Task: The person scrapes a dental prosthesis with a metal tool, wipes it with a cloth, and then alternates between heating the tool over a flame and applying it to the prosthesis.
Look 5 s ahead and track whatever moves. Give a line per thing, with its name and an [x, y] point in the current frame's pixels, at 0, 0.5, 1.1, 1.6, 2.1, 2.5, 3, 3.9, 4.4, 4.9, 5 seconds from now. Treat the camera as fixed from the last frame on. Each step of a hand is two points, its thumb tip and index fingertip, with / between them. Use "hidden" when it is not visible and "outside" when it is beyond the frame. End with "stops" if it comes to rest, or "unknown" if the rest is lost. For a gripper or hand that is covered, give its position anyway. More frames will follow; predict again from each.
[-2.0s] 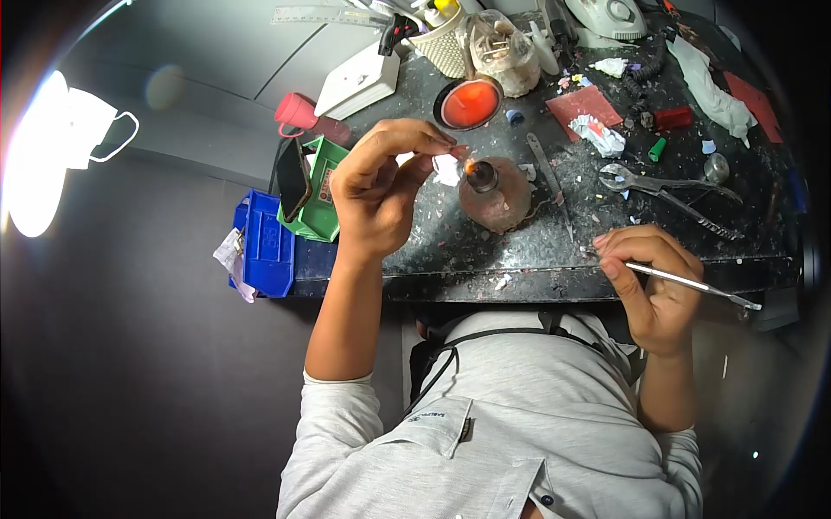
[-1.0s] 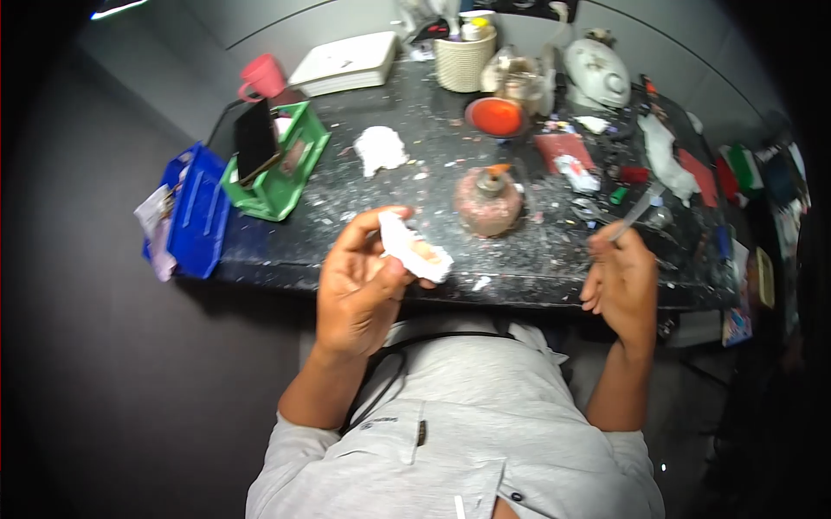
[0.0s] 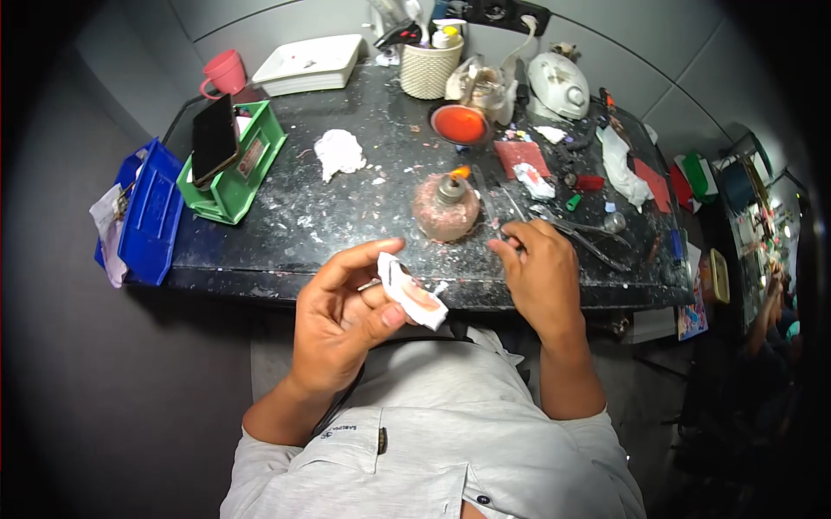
white dental cast with pink wax prosthesis: [412, 293] [389, 333] [395, 317] [410, 293] [409, 301] stops
flat-handled metal scalpel: [493, 215] [509, 223] [632, 221] [548, 299] [517, 319] [517, 321] [516, 322] [514, 306] [513, 296] [534, 324] [513, 351]
left hand: [400, 311]/[390, 240] [379, 366]/[365, 265] [379, 344]/[376, 250] [410, 320]/[387, 233] [402, 323]/[405, 236] [409, 327]/[409, 246] [411, 329]/[412, 247] [408, 320]/[416, 244] [403, 311]/[412, 240] [418, 321]/[389, 265] [420, 323]/[389, 274]
right hand: [498, 245]/[508, 236] [530, 251]/[534, 243] [605, 246]/[610, 238] [518, 289]/[521, 259] [481, 324]/[468, 307] [474, 314]/[464, 305] [467, 320]/[461, 311] unknown

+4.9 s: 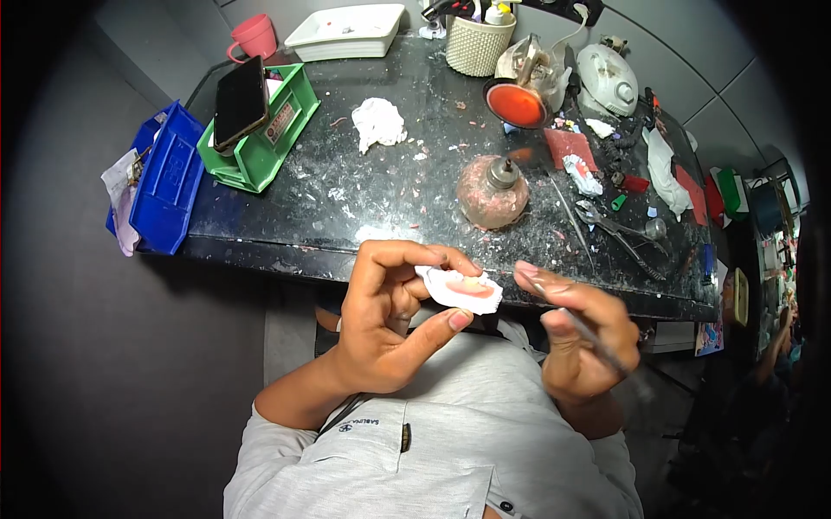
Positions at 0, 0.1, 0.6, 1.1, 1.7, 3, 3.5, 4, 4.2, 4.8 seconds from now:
flat-handled metal scalpel: [588, 335] [564, 362] [529, 389] [525, 393] [540, 375] [570, 328] [569, 330] [611, 289] [654, 237] [584, 324]
left hand: [462, 317]/[437, 254] [463, 319]/[437, 264] [461, 323]/[430, 283] [458, 318]/[430, 287] [458, 318]/[439, 282] [457, 312]/[464, 220] [460, 313]/[464, 222] [455, 307]/[453, 225] [452, 307]/[444, 234] [444, 313]/[466, 237]
right hand: [541, 317]/[556, 288] [513, 321]/[528, 294] [479, 344]/[490, 329] [476, 345]/[488, 330] [491, 339]/[505, 320] [523, 324]/[520, 307] [523, 319]/[518, 305] [596, 288]/[588, 265] [636, 220]/[632, 215] [559, 322]/[546, 296]

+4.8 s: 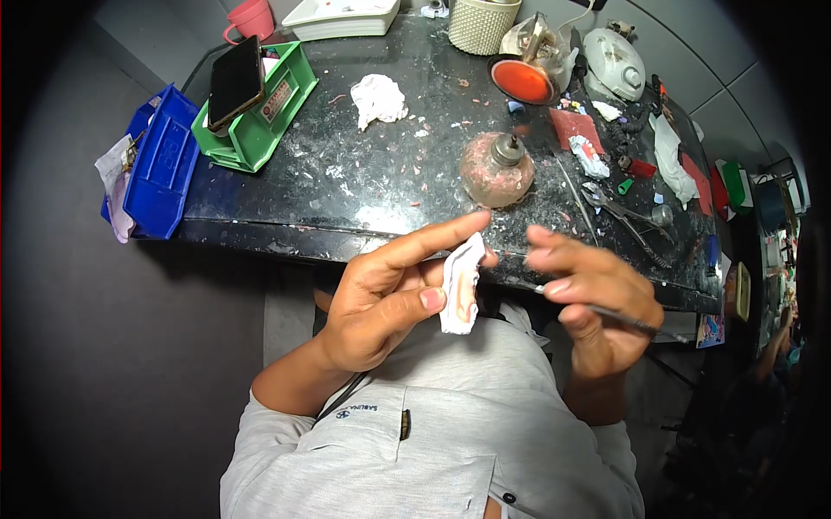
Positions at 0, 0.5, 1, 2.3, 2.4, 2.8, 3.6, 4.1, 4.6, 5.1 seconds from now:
white dental cast with pink wax prosthesis: [461, 285] [461, 303] [467, 330] [469, 320] [470, 317] [469, 320] [470, 320] [470, 318] [468, 314] [471, 311]
flat-handled metal scalpel: [595, 309] [575, 333] [580, 350] [609, 363] [608, 360] [598, 359] [591, 360] [590, 361] [590, 354] [594, 343]
left hand: [446, 295]/[470, 215] [442, 310]/[475, 230] [432, 360]/[484, 264] [447, 345]/[490, 242] [448, 343]/[487, 239] [449, 342]/[485, 236] [452, 346]/[488, 241] [449, 340]/[485, 237] [451, 337]/[484, 234] [450, 331]/[483, 229]
right hand: [568, 306]/[554, 278] [532, 337]/[519, 312] [545, 361]/[538, 337] [580, 372]/[560, 345] [573, 370]/[556, 341] [560, 366]/[549, 332] [540, 365]/[532, 335] [533, 369]/[525, 339] [537, 360]/[525, 337] [549, 359]/[533, 333]

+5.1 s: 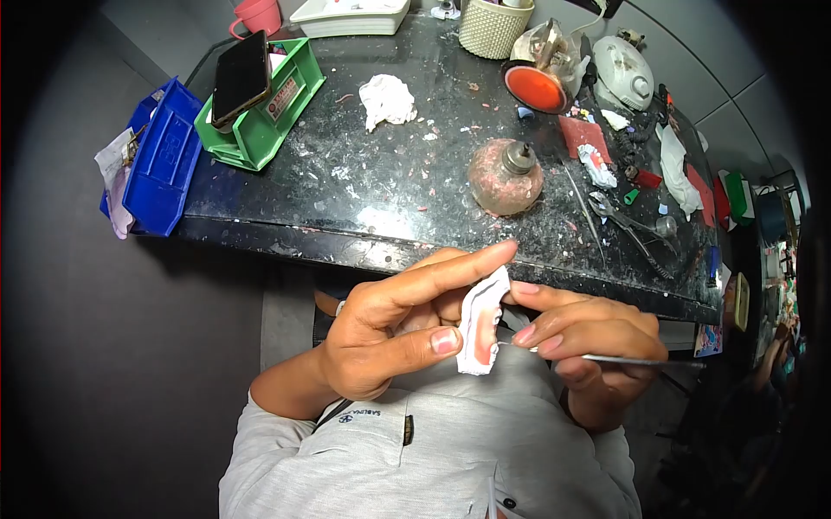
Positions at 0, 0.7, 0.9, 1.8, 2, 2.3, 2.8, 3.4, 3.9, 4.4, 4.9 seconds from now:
white dental cast with pink wax prosthesis: [482, 323] [439, 235] [429, 216] [439, 253] [438, 258] [442, 278] [441, 237] [431, 220] [438, 226] [425, 211] [430, 216]
flat-handled metal scalpel: [604, 358] [643, 311] [659, 283] [641, 256] [639, 259] [633, 260] [631, 263] [631, 264] [593, 220] [560, 205] [560, 205]
double-ended metal wax knife: [584, 210] [584, 210] [584, 210] [584, 210] [584, 210] [584, 210] [584, 210] [584, 210] [584, 210] [589, 212] [610, 198]
left hand: [461, 343]/[496, 240] [434, 254]/[422, 171] [423, 231]/[413, 153] [422, 261]/[458, 180] [420, 263]/[461, 185] [422, 279]/[469, 199] [428, 254]/[445, 182] [418, 224]/[423, 182] [438, 245]/[425, 194] [384, 201]/[398, 201] [413, 237]/[401, 181]
right hand: [559, 374]/[544, 346] [611, 282]/[606, 258] [633, 254]/[628, 238] [614, 241]/[602, 239] [613, 243]/[600, 240] [610, 244]/[599, 241] [607, 244]/[596, 241] [606, 244]/[595, 242] [593, 224]/[599, 248] [589, 199]/[598, 196] [614, 171]/[616, 167]

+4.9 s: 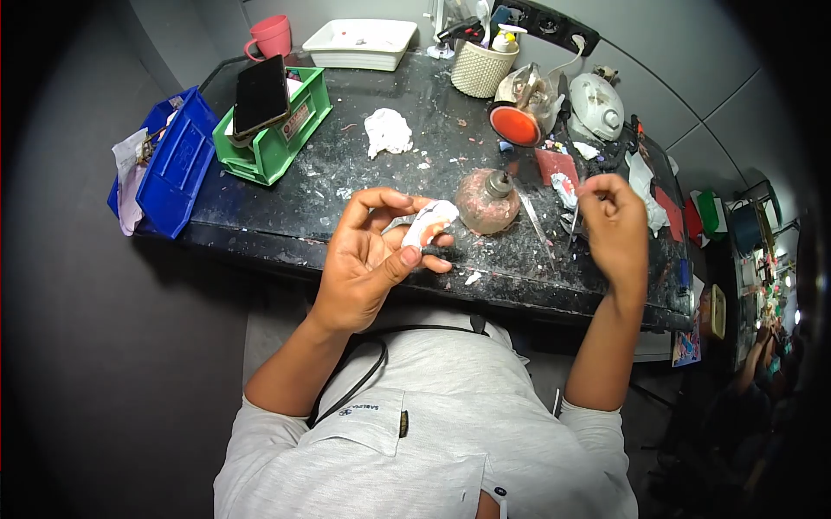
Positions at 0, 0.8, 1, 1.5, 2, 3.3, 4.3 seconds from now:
white dental cast with pink wax prosthesis: [428, 227] [422, 226] [421, 230] [430, 239] [431, 243] stops
double-ended metal wax knife: [576, 215] [614, 162] [591, 182] [590, 184] [591, 188] [549, 233] [537, 225]
left hand: [415, 243]/[405, 199] [425, 248]/[415, 185] [430, 254]/[427, 193] [438, 265]/[435, 207] [435, 262]/[435, 203] [444, 275]/[434, 206] [443, 272]/[437, 207]
right hand: [581, 193]/[583, 190] [627, 173]/[628, 158] [618, 187]/[618, 172] [617, 192]/[615, 176] [617, 196]/[616, 180] [552, 234]/[557, 218] [556, 228]/[559, 212]

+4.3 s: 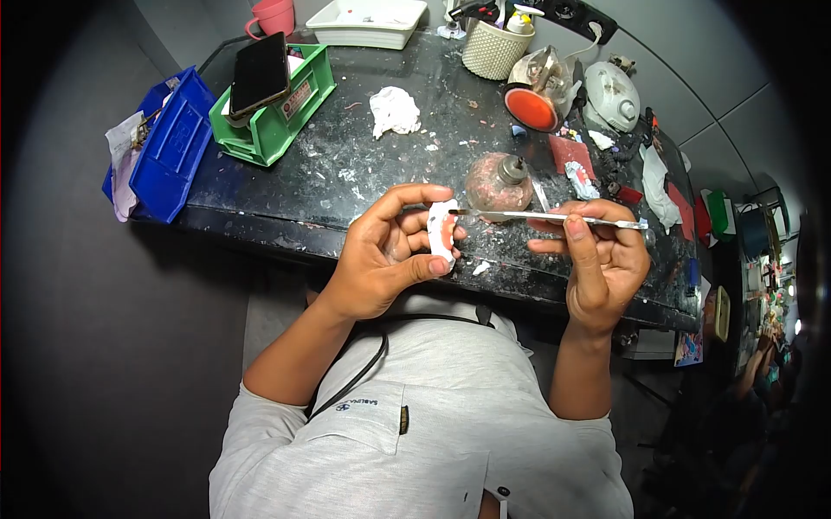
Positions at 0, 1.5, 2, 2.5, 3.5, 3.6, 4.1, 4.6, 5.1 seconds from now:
white dental cast with pink wax prosthesis: [443, 232] [443, 232] [443, 232] [442, 233] [445, 231] [444, 231] [446, 240] [475, 378] [426, 171]
double-ended metal wax knife: [553, 217] [570, 218] [557, 216] [553, 216] [554, 218] [553, 218] [616, 200] [631, 211] [627, 212]
left hand: [451, 263]/[446, 192] [448, 263]/[444, 191] [448, 262]/[447, 193] [448, 262]/[446, 193] [453, 264]/[446, 191] [454, 264]/[447, 191] [452, 274]/[450, 197] [449, 459]/[488, 339] [439, 218]/[425, 132]
right hand: [574, 221]/[577, 204] [599, 220]/[599, 203] [583, 220]/[582, 203] [574, 220]/[576, 203] [571, 220]/[573, 205] [572, 219]/[574, 206] [637, 208]/[637, 196] [645, 217]/[644, 207] [646, 218]/[643, 209]

